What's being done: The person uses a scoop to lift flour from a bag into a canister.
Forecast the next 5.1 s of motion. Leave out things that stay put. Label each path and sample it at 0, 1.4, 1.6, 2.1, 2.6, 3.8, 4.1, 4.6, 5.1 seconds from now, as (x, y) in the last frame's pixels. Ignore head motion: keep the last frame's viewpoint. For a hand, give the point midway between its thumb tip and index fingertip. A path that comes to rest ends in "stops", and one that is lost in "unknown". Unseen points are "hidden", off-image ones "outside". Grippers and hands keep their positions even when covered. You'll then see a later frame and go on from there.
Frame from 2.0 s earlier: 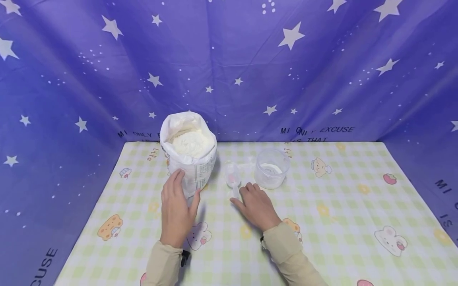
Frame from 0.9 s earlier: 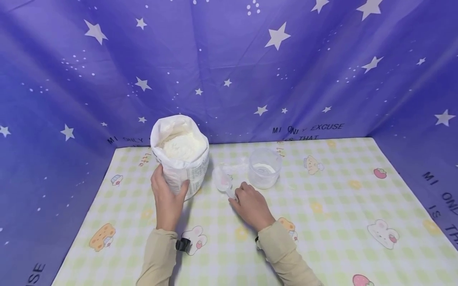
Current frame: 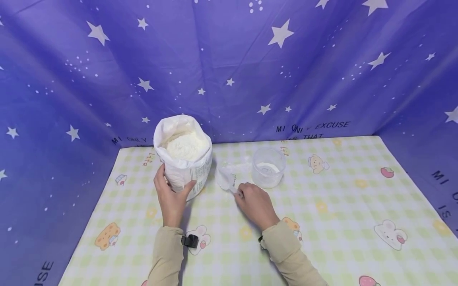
clear plastic scoop: (228, 181) (229, 179) (230, 179) (229, 177) (231, 169) (228, 144) (226, 142) (220, 140) (213, 141)
right hand: (245, 197) (245, 179) (248, 178) (252, 173) (259, 165) (255, 141) (253, 138) (241, 134) (231, 135)

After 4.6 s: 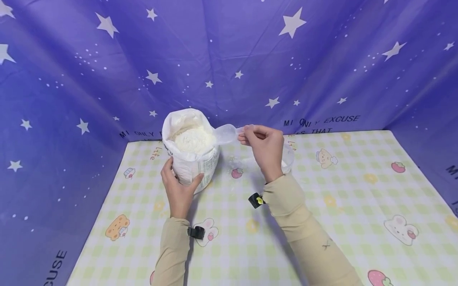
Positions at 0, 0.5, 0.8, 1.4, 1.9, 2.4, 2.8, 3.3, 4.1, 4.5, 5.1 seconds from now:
clear plastic scoop: (228, 133) (222, 135) (218, 136) (212, 140) (206, 143) (205, 143) (205, 142) (205, 140) (207, 138) (208, 138) (212, 137)
right hand: (249, 128) (239, 129) (237, 131) (226, 133) (219, 135) (222, 136) (224, 135) (227, 134) (232, 132) (233, 133) (240, 133)

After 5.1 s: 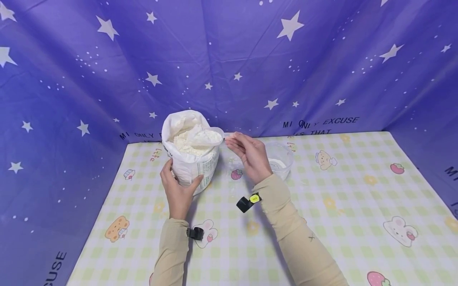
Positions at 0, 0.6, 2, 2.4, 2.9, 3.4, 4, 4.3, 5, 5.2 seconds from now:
clear plastic scoop: (212, 137) (222, 139) (256, 142) (265, 143) (277, 145) (287, 149) (293, 152) stops
right hand: (239, 134) (251, 137) (288, 143) (298, 143) (309, 145) (320, 148) (324, 148) (324, 147) (323, 144) (323, 143)

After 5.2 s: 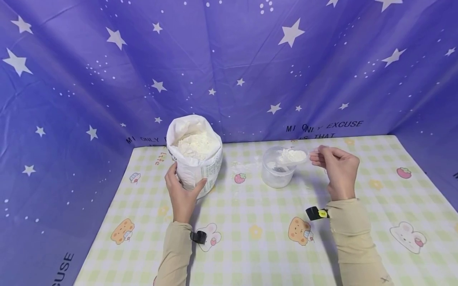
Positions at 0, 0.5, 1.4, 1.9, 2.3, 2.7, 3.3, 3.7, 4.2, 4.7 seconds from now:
clear plastic scoop: (296, 156) (296, 155) (293, 156) (293, 154) (294, 151) (292, 147) (272, 138) (257, 136) (243, 134) (230, 134)
right hand: (325, 147) (323, 145) (317, 144) (316, 142) (318, 139) (318, 137) (298, 128) (281, 126) (266, 123) (252, 123)

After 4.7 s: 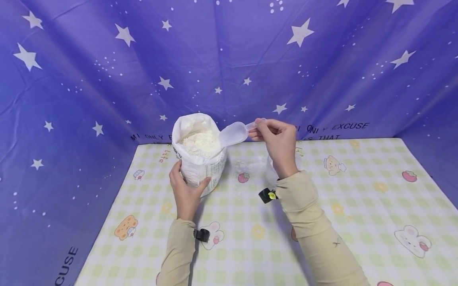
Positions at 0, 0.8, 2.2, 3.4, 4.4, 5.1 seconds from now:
clear plastic scoop: (237, 133) (226, 139) (212, 150) (206, 150) (210, 145) (212, 144)
right hand: (259, 122) (246, 128) (222, 143) (220, 143) (231, 141) (236, 139)

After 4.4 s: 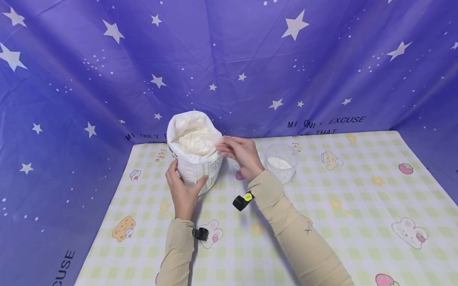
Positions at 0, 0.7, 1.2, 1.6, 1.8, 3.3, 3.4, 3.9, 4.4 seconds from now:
clear plastic scoop: (206, 144) (207, 142) (211, 142) (218, 141) (223, 140) (262, 141) (264, 141) (280, 143) (291, 144)
right hand: (227, 139) (232, 136) (239, 136) (247, 137) (252, 137) (293, 140) (296, 140) (312, 143) (324, 143)

